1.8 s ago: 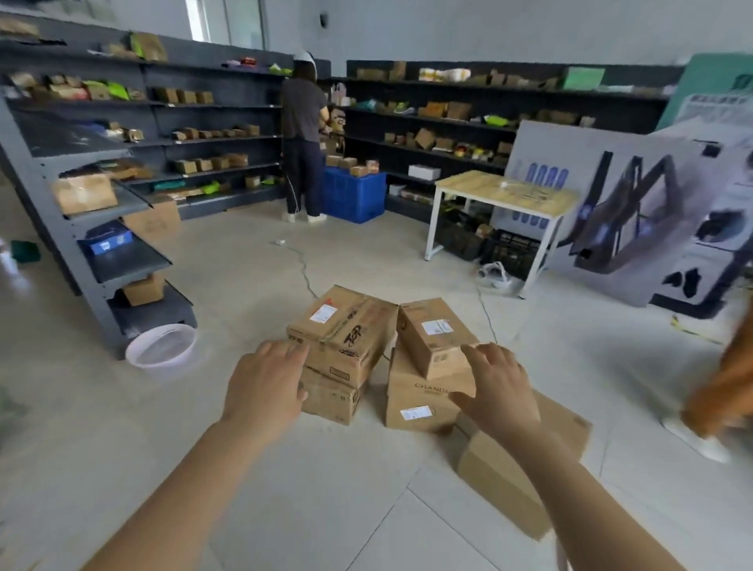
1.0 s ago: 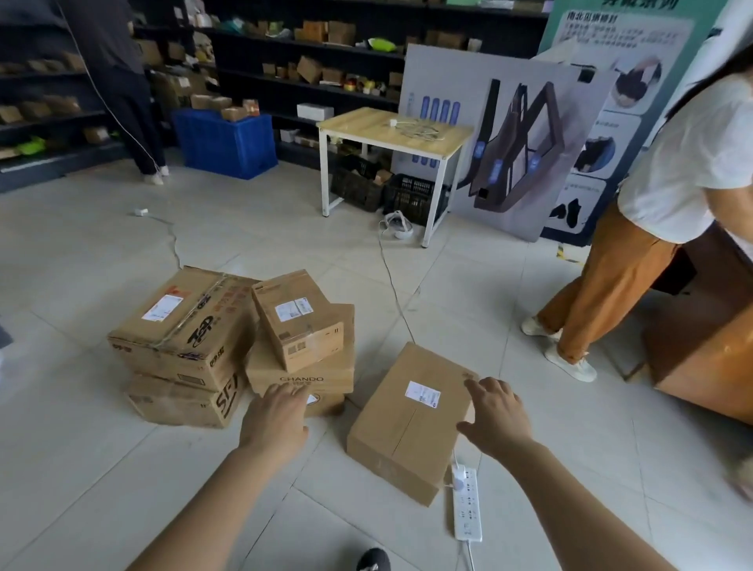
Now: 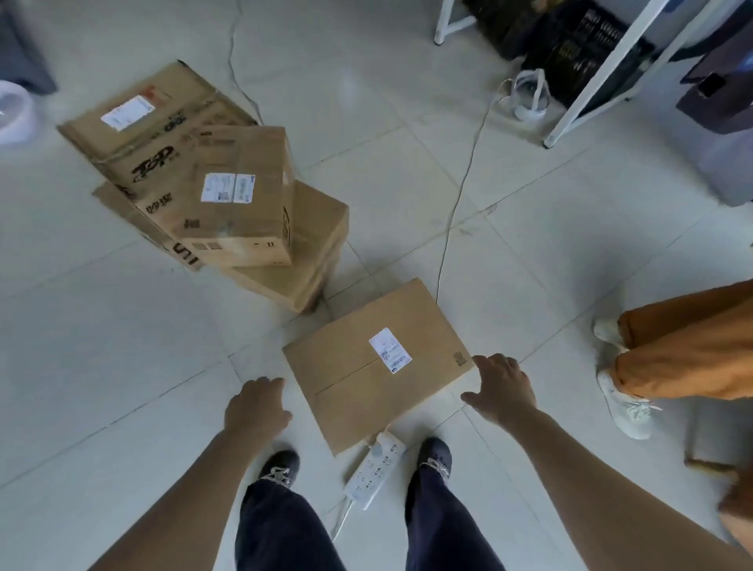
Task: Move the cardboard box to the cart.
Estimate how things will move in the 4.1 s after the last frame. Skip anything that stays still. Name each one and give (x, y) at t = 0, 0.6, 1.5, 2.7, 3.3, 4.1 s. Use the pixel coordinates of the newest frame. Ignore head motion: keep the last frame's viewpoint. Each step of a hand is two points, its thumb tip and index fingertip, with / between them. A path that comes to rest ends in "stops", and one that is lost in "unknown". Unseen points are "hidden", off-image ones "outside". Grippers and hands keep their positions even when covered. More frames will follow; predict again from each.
plain flat cardboard box: (379, 364) (379, 364) (374, 368) (359, 383) (212, 538) outside
left hand: (287, 406)/(279, 382) (345, 418)/(322, 396) (337, 409)/(314, 413) (304, 478)/(276, 505) outside unknown
right hand: (461, 389)/(474, 350) (498, 362)/(500, 335) (443, 337)/(448, 330) (433, 320)/(449, 299) (263, 417)/(257, 329) unknown

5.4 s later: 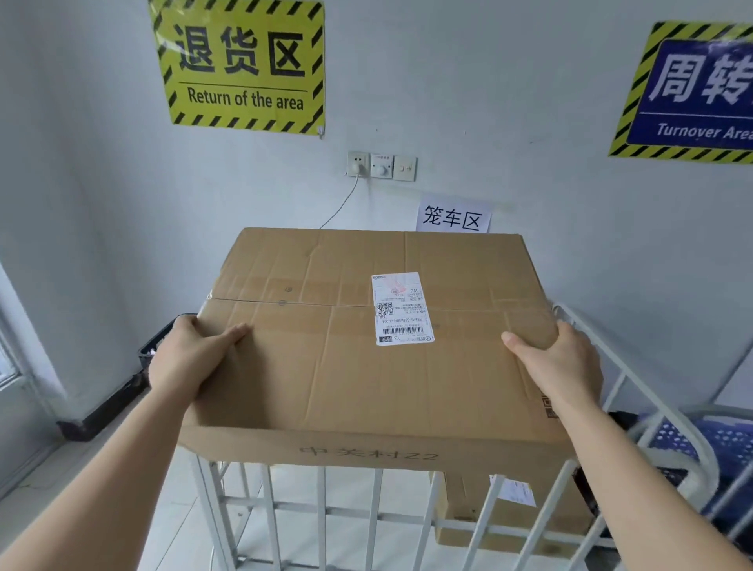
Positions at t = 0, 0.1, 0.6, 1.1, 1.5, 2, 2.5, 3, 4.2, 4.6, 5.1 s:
plain flat cardboard box: (379, 339) (378, 320) (375, 299) (351, 330) (342, 367) (341, 413) (347, 444) (350, 465) (358, 436) stops
left hand: (247, 320)/(204, 320) (256, 304)/(214, 305) (286, 292)/(252, 294) (286, 322)/(257, 324) (286, 358)/(260, 360) (284, 413)/(261, 412) (289, 451)/(267, 448) (293, 472)/(274, 467) (335, 409)/(334, 397) (370, 354)/(375, 338) (440, 327)/(455, 308)
right hand: (504, 330)/(542, 332) (491, 312)/(526, 314) (452, 290)/(478, 293) (417, 327)/(439, 331) (405, 371)/(428, 375) (401, 418)/(428, 420) (401, 455)/(428, 455) (403, 482)/(422, 482) (401, 422)/(411, 411) (429, 367)/(442, 356) (495, 365)/(524, 349)

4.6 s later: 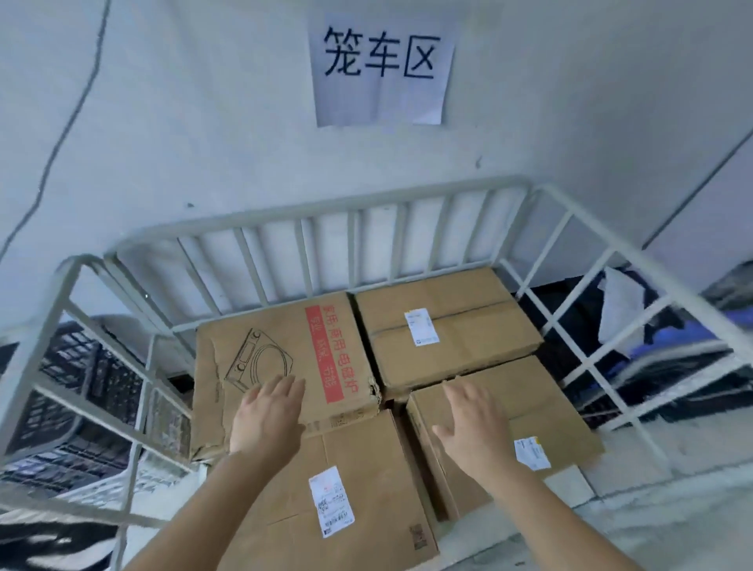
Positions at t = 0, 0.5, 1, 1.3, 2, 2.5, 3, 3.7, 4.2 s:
left hand: (305, 422)/(304, 379) (485, 419)/(509, 351) outside unknown
right hand: (431, 421)/(443, 383) (690, 548)/outside unknown

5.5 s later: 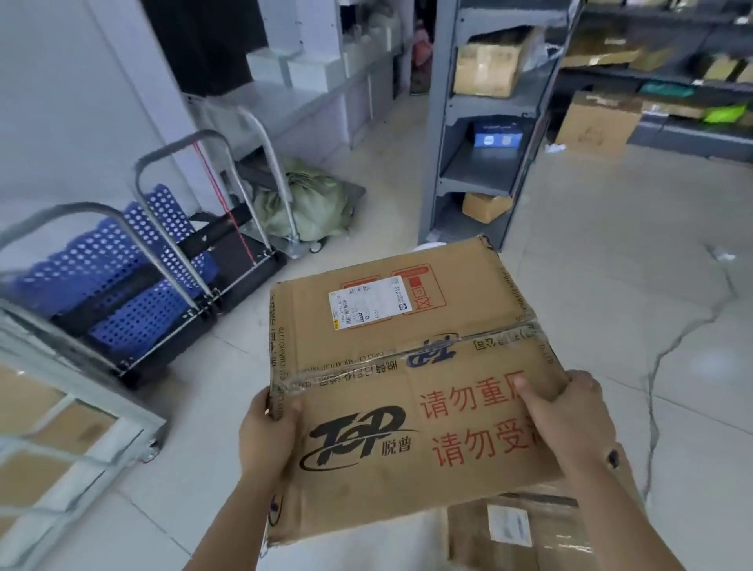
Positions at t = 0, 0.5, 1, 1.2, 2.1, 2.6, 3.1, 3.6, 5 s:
cardboard box with TOP logo: (412, 379) (156, 369) outside outside outside outside outside outside outside
left hand: (292, 397)/(283, 385) outside outside outside unknown
right hand: (518, 375)/(562, 377) (224, 345)/(282, 338) outside outside outside outside outside outside outside

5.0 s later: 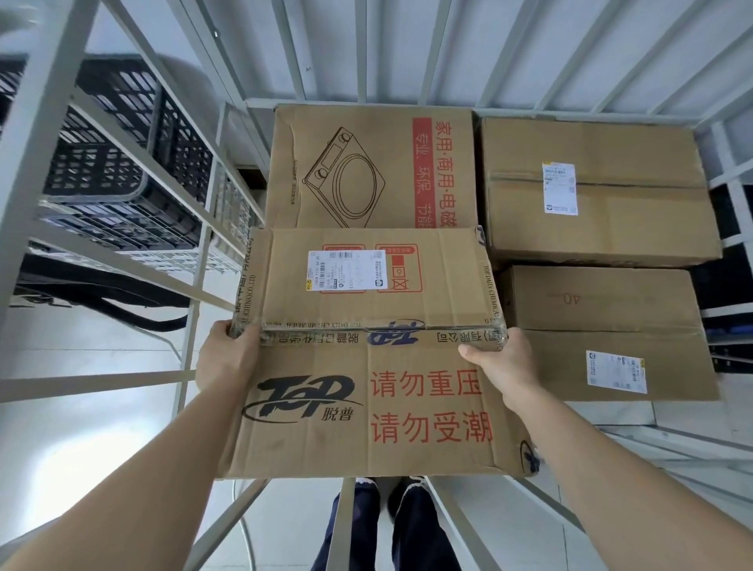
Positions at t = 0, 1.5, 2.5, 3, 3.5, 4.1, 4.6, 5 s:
cardboard box with TOP logo: (372, 347) (738, 229) (746, 344) (699, 347) (716, 347) (725, 377) stops
left hand: (257, 315)/(241, 324) (587, 204)/(552, 196) (627, 337)/(596, 328) (608, 356)/(577, 334) (626, 349)/(586, 321) outside outside unknown
right hand: (460, 346)/(488, 339) outside outside outside outside outside unknown

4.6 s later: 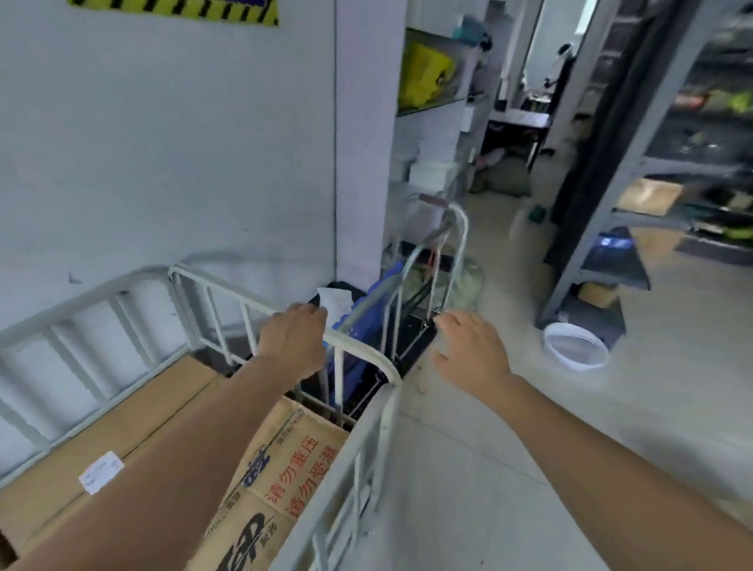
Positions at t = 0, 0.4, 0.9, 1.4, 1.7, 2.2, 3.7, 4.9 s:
worn cardboard box with dark taped seam: hidden outside outside outside outside outside (728, 534) (742, 465)
left hand: (316, 338)/(320, 316) (555, 356)/(558, 334) outside outside outside outside (687, 477)/(666, 477) (688, 416)/(666, 414)
right hand: (430, 347)/(434, 316) (728, 429)/(740, 387) outside outside outside outside outside outside

